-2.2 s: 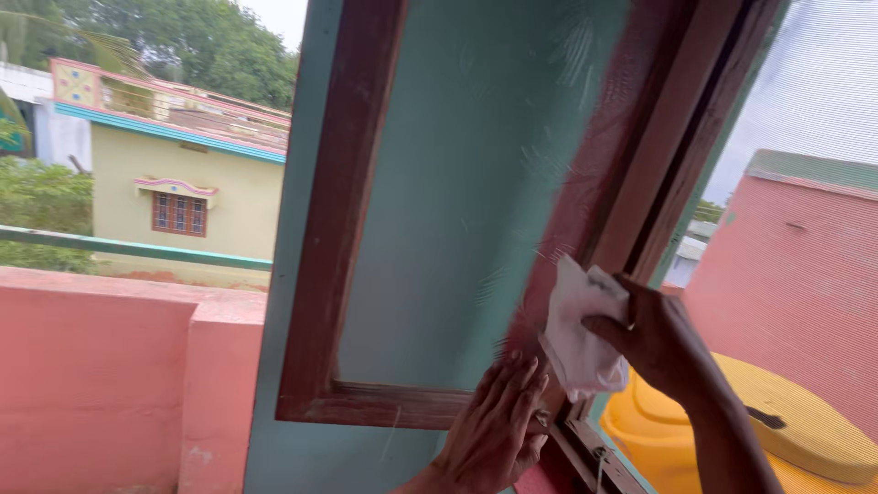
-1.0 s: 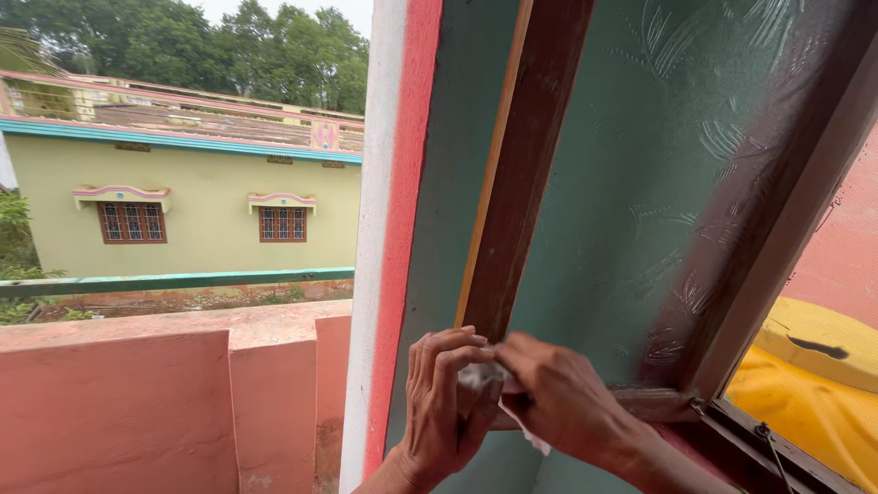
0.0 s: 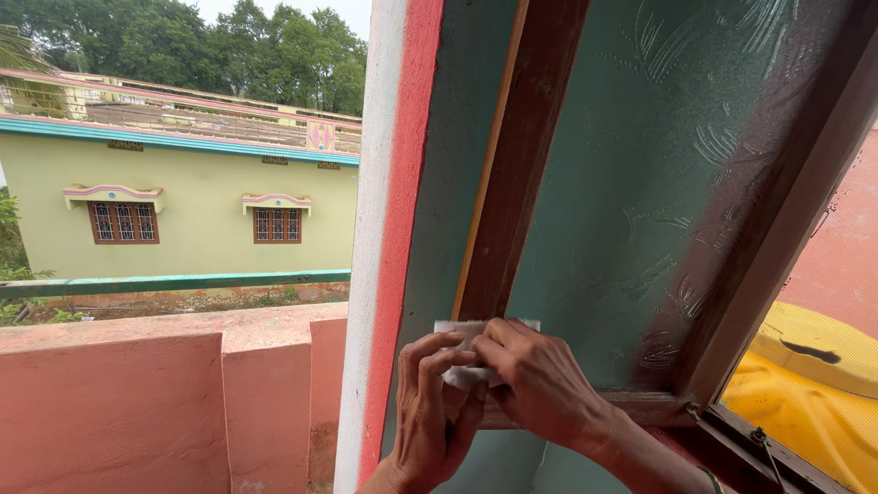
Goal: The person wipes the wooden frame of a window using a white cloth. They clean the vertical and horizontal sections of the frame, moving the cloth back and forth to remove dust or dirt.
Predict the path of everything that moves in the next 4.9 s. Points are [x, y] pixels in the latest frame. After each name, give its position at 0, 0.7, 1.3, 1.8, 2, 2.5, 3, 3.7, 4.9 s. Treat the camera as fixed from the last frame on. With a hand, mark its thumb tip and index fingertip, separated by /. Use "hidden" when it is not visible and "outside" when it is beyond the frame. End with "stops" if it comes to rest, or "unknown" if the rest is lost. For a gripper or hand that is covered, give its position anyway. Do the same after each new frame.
white cloth: [469, 353] [520, 99] [471, 265] [505, 148] [479, 234] [588, 66] [520, 144] [545, 63] [521, 131]
left hand: [477, 389]/[463, 349] [495, 376]/[498, 342] [501, 377]/[497, 345] [498, 368]/[486, 313] [496, 358]/[469, 290] [545, 194]/[544, 85] [515, 211]/[507, 157] [519, 124]/[544, 74] [483, 189]/[509, 140]
right hand: [487, 368]/[482, 347] [538, 143]/[536, 104] [500, 281]/[491, 257] [512, 186]/[518, 150] [488, 259]/[490, 228] [585, 93]/[605, 91] [535, 215]/[527, 171] [566, 130]/[560, 98] [534, 188]/[526, 162]

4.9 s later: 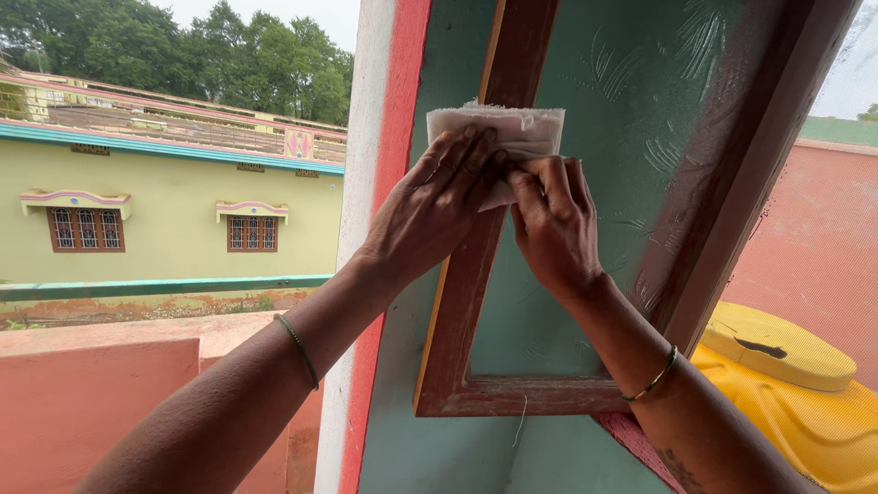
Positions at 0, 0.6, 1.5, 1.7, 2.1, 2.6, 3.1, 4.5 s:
white cloth: [505, 143] [490, 266] [468, 375] [465, 392] [454, 424] [456, 439] [514, 432] outside
left hand: [471, 194]/[494, 151] [460, 309]/[483, 272] [441, 415]/[455, 385] [442, 435]/[451, 400] [430, 470]/[437, 436] [435, 490]/[444, 450] [497, 483]/[508, 445] [857, 235]/outside
right hand: [516, 194]/[508, 170] [499, 317]/[493, 296] [478, 418]/[470, 411] [472, 438]/[463, 426] [462, 469]/[451, 454] [461, 481]/[456, 469] [530, 468]/[523, 461] outside

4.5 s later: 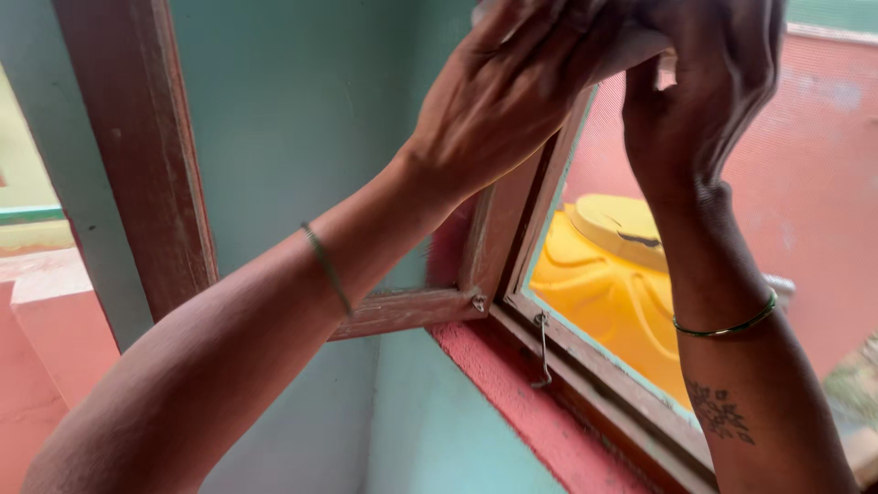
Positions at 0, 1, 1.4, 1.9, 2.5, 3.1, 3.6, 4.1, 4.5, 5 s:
white cloth: [624, 44] [544, 153] [558, 118] [551, 99] [528, 186] [551, 306] [568, 175] [503, 280] [540, 238] [530, 151]
left hand: [561, 75]/[596, 11] [535, 218]/[560, 187] [535, 171]/[539, 155] [531, 161]/[544, 131] [530, 246]/[522, 216] [524, 275]/[523, 270] [564, 162]/[585, 118] [492, 284]/[504, 248] [519, 229]/[543, 193] [523, 206]/[535, 187]
right hand: [644, 58]/[650, 36] [550, 202]/[557, 186] [546, 178]/[562, 167] [545, 179]/[542, 186] [532, 269]/[527, 264] [542, 200]/[537, 182] [566, 152]/[586, 137] [519, 250]/[516, 241] [547, 206]/[545, 196] [538, 205]/[540, 188]

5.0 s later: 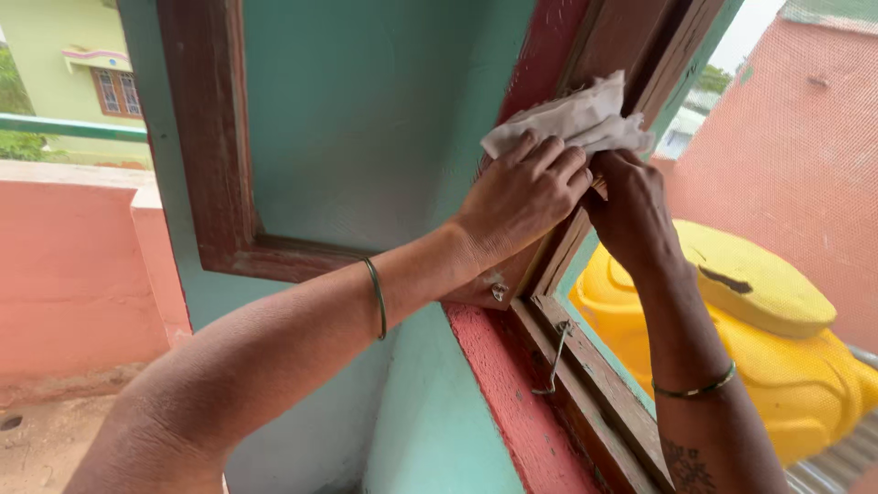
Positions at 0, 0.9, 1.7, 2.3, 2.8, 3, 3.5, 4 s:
white cloth: [576, 123] [588, 68] [580, 81] [587, 102] [587, 128] [548, 196] [572, 289] [646, 86]
left hand: [556, 182]/[573, 164] [575, 140]/[588, 114] [565, 130]/[570, 111] [567, 144]/[555, 120] [560, 187]/[554, 180] [530, 261]/[519, 249] [572, 296]/[557, 277] unknown
right hand: [576, 186]/[582, 168] [585, 158]/[602, 117] [586, 152]/[606, 118] [581, 140]/[586, 124] [581, 184]/[581, 181] [561, 218]/[561, 223] [559, 213]/[564, 190] [617, 118]/[650, 75]

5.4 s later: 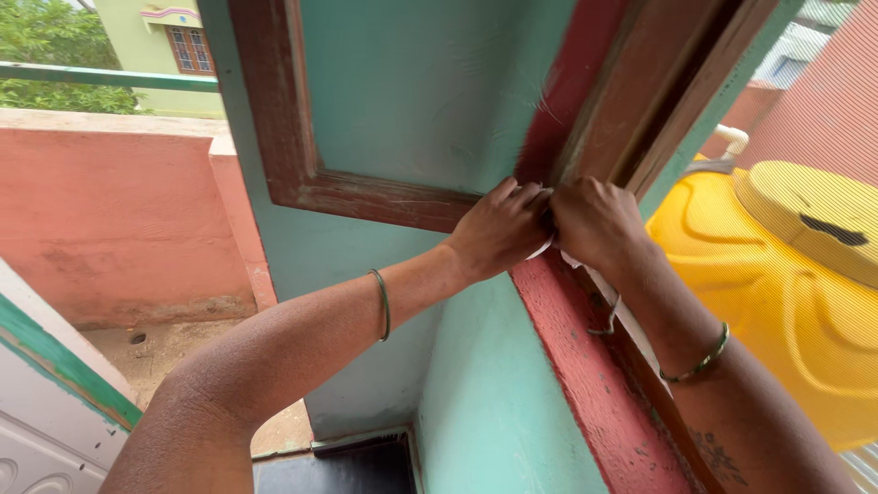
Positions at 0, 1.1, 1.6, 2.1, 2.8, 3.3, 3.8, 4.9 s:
white cloth: [551, 247] outside [262, 2] [262, 117] [242, 177] outside [245, 29] [329, 205]
left hand: [537, 228]/[529, 229] [189, 31]/[169, 2] [233, 30]/outside [244, 123]/[238, 113] [242, 185]/[234, 139] [272, 190]/[255, 141] [282, 191]/[265, 162] [231, 187]/[235, 162]
right hand: [565, 224]/[570, 222] [254, 36]/[249, 9] outside [279, 108]/[265, 89] [264, 183]/[259, 158] outside [262, 86]/[250, 48] [342, 223]/[336, 205]

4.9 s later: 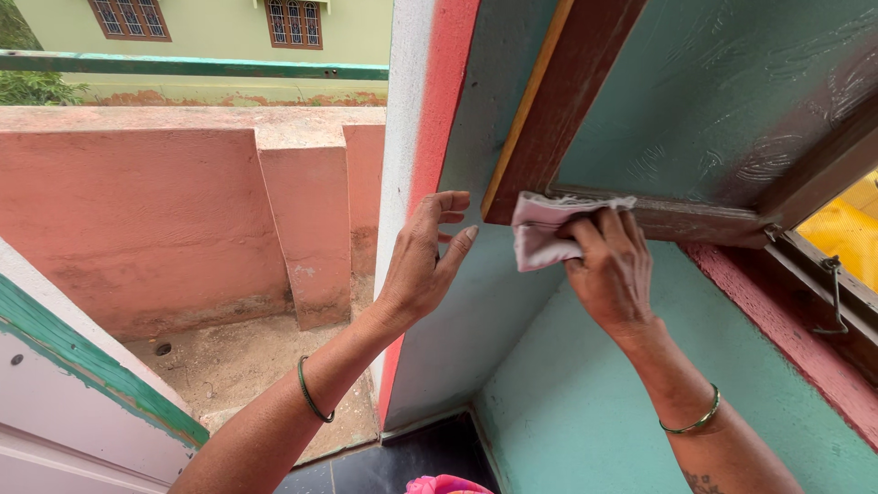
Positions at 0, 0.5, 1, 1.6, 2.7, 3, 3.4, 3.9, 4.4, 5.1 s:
white cloth: [551, 228] [649, 230] outside outside outside outside [858, 191] [839, 209] outside outside
left hand: [472, 228]/[462, 195] [570, 266]/[579, 221] [693, 267]/[721, 237] [714, 241]/[740, 222] [705, 231]/[720, 220] [705, 232]/[721, 214] [731, 230]/[774, 209] [721, 226]/[751, 217] [723, 230]/[743, 218] [727, 229]/[746, 219]
right hand: [569, 248]/[569, 230] [669, 250]/[670, 239] outside outside outside outside [833, 207]/[849, 190] [823, 225]/[817, 202] [850, 205]/[875, 178] outside

